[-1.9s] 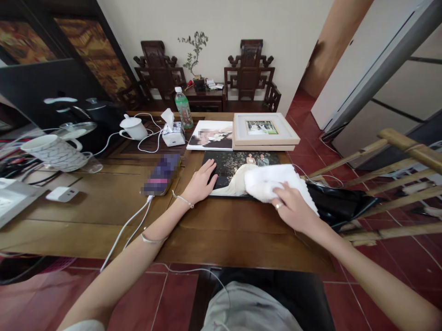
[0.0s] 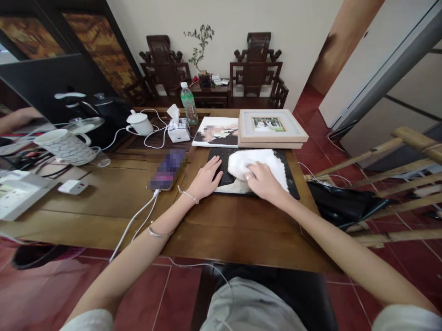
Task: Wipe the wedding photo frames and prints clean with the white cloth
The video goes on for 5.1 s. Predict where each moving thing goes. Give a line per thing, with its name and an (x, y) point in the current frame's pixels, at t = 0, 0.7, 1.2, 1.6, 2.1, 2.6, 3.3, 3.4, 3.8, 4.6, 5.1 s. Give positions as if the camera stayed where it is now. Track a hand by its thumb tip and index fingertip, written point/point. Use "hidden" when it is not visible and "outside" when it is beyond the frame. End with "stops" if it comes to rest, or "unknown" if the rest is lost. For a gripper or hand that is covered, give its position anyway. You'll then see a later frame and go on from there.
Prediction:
white cloth: (256, 168) (245, 155) (256, 177) (236, 151) (276, 157) (279, 183) (277, 162) (276, 176) (262, 171) (255, 188) (244, 151)
left hand: (221, 172)/(223, 161) (214, 160)/(218, 153) (219, 164)/(219, 153) (222, 171)/(224, 162) (222, 171)/(223, 162) (223, 172)/(224, 162) (222, 172)/(224, 162) (223, 171)/(224, 162) (222, 172)/(224, 162) (222, 172)/(223, 162) (219, 169)/(223, 162)
right hand: (247, 174)/(244, 179) (231, 159)/(228, 163) (255, 186)/(253, 194) (227, 150)/(223, 154) (274, 162)/(277, 167) (278, 195)/(278, 203) (272, 168)/(272, 175) (272, 185)/(270, 193) (255, 177)/(255, 186) (248, 204)/(244, 210) (234, 153)/(232, 158)

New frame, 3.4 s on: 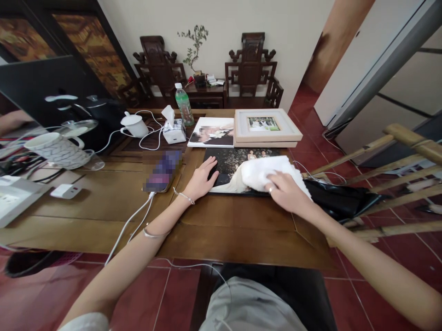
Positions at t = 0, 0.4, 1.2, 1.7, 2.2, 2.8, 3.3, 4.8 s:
white cloth: (271, 175) (257, 170) (250, 187) (240, 151) (250, 182) (232, 173) (244, 156) hidden
left hand: (219, 172)/(220, 162) (218, 172)/(220, 162) (218, 172)/(220, 162) (215, 169)/(220, 162) (215, 171)/(220, 162) (196, 157)/(206, 148) (218, 172)/(223, 166) (213, 161)/(214, 162)
right hand: (267, 184)/(266, 191) (251, 176)/(250, 185) (243, 203)/(240, 209) (229, 153)/(228, 158) (244, 193)/(241, 199) (219, 187)/(217, 192) (232, 154)/(227, 157) unknown

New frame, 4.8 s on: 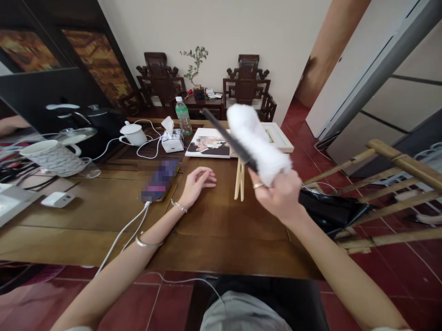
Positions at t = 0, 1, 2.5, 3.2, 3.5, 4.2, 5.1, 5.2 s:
white cloth: hidden (341, 164) (270, 187) (271, 187) (266, 170) (265, 163) (267, 174) (265, 167)
dark wedding photo plaque with white back and stand: hidden (246, 175) (238, 181) stops
left hand: (210, 171)/(211, 172) (204, 169)/(210, 170) (214, 186)/(200, 169) (213, 183)/(214, 172) (214, 184)/(215, 172) (212, 182)/(214, 173) (209, 179)/(213, 171) (209, 179)/(212, 171)

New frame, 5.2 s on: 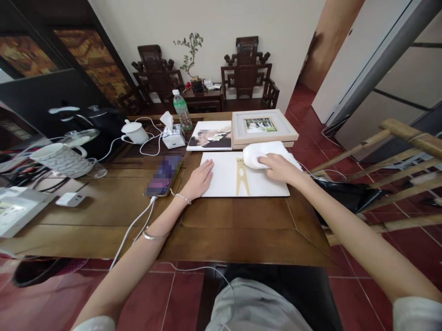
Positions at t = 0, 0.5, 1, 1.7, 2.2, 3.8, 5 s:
white cloth: (269, 156) (284, 195) (254, 158) (244, 166) (247, 186) (223, 180) (260, 156)
left hand: (212, 173)/(215, 164) (213, 173)/(215, 164) (213, 173)/(215, 164) (213, 173)/(216, 163) (212, 173)/(216, 163) (194, 158)/(205, 153) (214, 174)/(216, 166)
right hand: (271, 169)/(259, 166) (292, 216)/(273, 216) (249, 169)/(235, 165) (247, 181)/(230, 182) (244, 203)/(230, 205) (225, 198)/(211, 204) (260, 152)/(253, 152)

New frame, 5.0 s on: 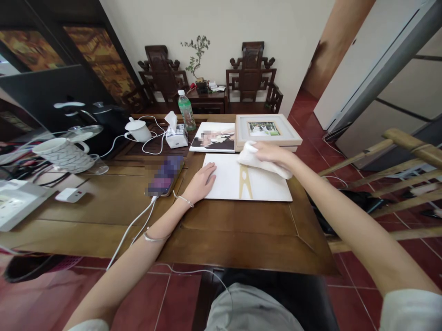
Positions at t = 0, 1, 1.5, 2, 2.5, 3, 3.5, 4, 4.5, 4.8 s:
white cloth: (262, 160) (270, 161) (278, 175) (273, 164) (276, 176) (276, 174) (274, 174) (278, 184) (266, 166) (255, 168)
right hand: (264, 155)/(256, 155) (270, 174)/(262, 173) (279, 186)/(271, 187) (272, 173)/(266, 175) (277, 185)/(269, 186) (275, 188)/(266, 189) (272, 184)/(265, 184) (277, 200)/(267, 201) (260, 172)/(255, 174) (247, 180)/(239, 179)

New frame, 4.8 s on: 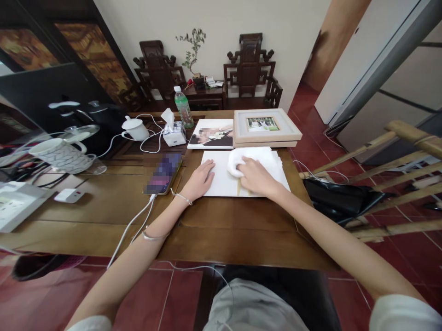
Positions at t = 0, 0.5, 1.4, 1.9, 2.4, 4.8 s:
white cloth: (254, 165) (250, 176) (246, 180) (241, 165) (238, 171) (243, 151)
right hand: (246, 177)/(238, 176) (245, 191)/(236, 190) (238, 196)/(228, 196) (232, 177)/(224, 178) (231, 183)/(224, 184) (234, 149)/(231, 145)

